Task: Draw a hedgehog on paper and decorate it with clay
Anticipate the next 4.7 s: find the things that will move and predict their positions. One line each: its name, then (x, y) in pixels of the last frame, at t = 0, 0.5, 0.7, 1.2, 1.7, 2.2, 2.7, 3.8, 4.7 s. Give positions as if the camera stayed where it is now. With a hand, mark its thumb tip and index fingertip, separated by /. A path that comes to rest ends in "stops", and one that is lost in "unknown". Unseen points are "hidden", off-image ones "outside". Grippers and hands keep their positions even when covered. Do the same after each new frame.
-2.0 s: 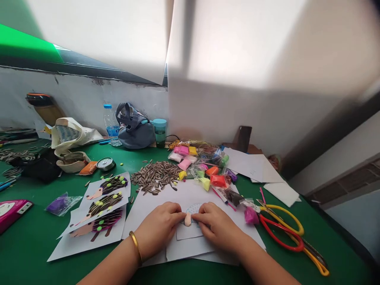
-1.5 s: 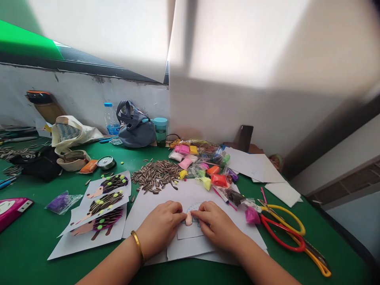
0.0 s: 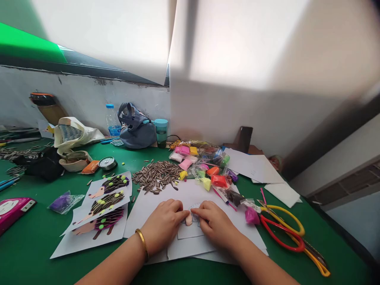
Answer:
right hand: (202, 219)/(189, 213) (201, 222)/(187, 216) (201, 222)/(186, 215) (201, 221)/(186, 212) (203, 223)/(187, 218) (204, 225)/(188, 222) stops

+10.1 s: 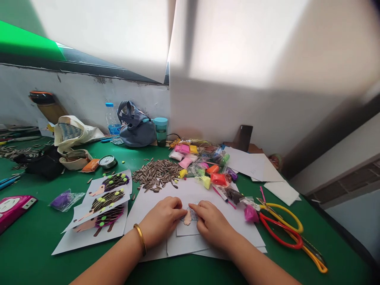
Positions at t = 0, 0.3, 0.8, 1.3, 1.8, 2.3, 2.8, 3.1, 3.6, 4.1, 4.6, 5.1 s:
small paper card with hedgehog drawing: (194, 219) (194, 219) (194, 219) (194, 219) (194, 219) (191, 224) (187, 226) stops
left hand: (180, 216)/(186, 218) (181, 216)/(187, 217) (182, 217)/(189, 217) (188, 221)/(185, 212) (184, 223)/(183, 211) (185, 221)/(184, 211) (184, 221)/(185, 209) (180, 217)/(184, 207) (178, 209)/(184, 204) (178, 209)/(184, 205) (178, 210)/(184, 205) (179, 213)/(184, 206)
right hand: (201, 220)/(188, 206) (201, 222)/(186, 214) (201, 223)/(186, 219) (203, 217)/(190, 203) (202, 213)/(192, 207) (194, 211)/(194, 212) (190, 221)/(195, 218) (188, 219)/(194, 218) (185, 216)/(193, 216) (196, 226)/(186, 220) (195, 228)/(183, 221) (194, 224)/(184, 220)

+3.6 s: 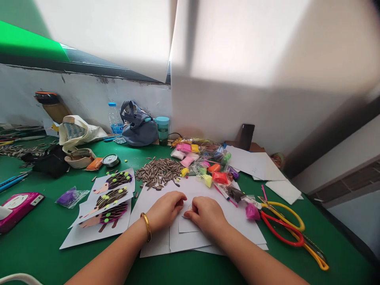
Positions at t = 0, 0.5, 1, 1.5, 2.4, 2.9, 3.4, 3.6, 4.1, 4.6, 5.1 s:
left hand: (180, 207)/(186, 202) (180, 207)/(186, 203) (180, 207)/(186, 203) (181, 211)/(186, 203) (184, 214)/(187, 203) (185, 215)/(187, 203) (184, 216)/(187, 202) (183, 215)/(186, 202) (180, 207)/(186, 201) (180, 211)/(187, 202) (179, 211)/(186, 202)
right hand: (187, 213)/(194, 213) (198, 223)/(188, 217) (197, 225)/(185, 218) (196, 221)/(186, 217) (195, 219)/(185, 216) (196, 217)/(186, 214) (196, 215)/(187, 213) (196, 216)/(186, 212) (194, 220)/(184, 218) (195, 224)/(183, 219) (194, 225)/(182, 222)

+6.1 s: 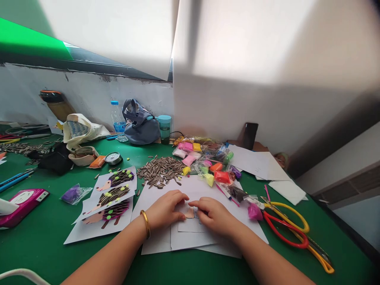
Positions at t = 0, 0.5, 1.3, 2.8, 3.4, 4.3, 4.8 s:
small paper card with hedgehog drawing: (195, 218) (195, 218) (202, 218) (210, 175) (213, 181) (207, 180) (208, 180)
peach clay piece: (189, 213) (189, 213) (190, 213) (194, 189) (197, 190) (193, 190) (193, 190)
left hand: (185, 219)/(189, 203) (183, 212)/(185, 207) (186, 216)/(190, 194) (200, 191)/(200, 186) (202, 194)/(201, 188) (199, 192)/(199, 182) (199, 192)/(199, 182)
right hand: (200, 213)/(187, 206) (200, 211)/(188, 204) (207, 198)/(206, 200) (201, 189)/(194, 186) (201, 192)/(197, 183) (199, 194)/(194, 191) (199, 195)/(194, 192)

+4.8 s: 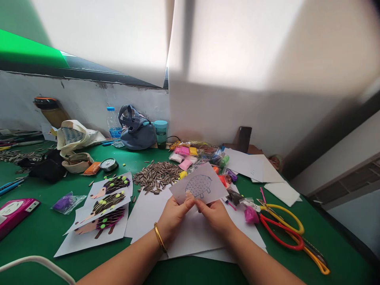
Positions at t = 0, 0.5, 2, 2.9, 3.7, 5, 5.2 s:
left hand: (195, 197)/(195, 187) (196, 199)/(196, 188) (194, 198)/(193, 186) (193, 195)/(193, 185) (189, 191)/(189, 182) (196, 199)/(195, 191) (194, 196)/(195, 191)
right hand: (195, 200)/(190, 197) (194, 201)/(190, 197) (194, 202)/(190, 202) (196, 200)/(197, 209) (195, 202)/(194, 208) (199, 197)/(200, 206) (199, 198)/(200, 207)

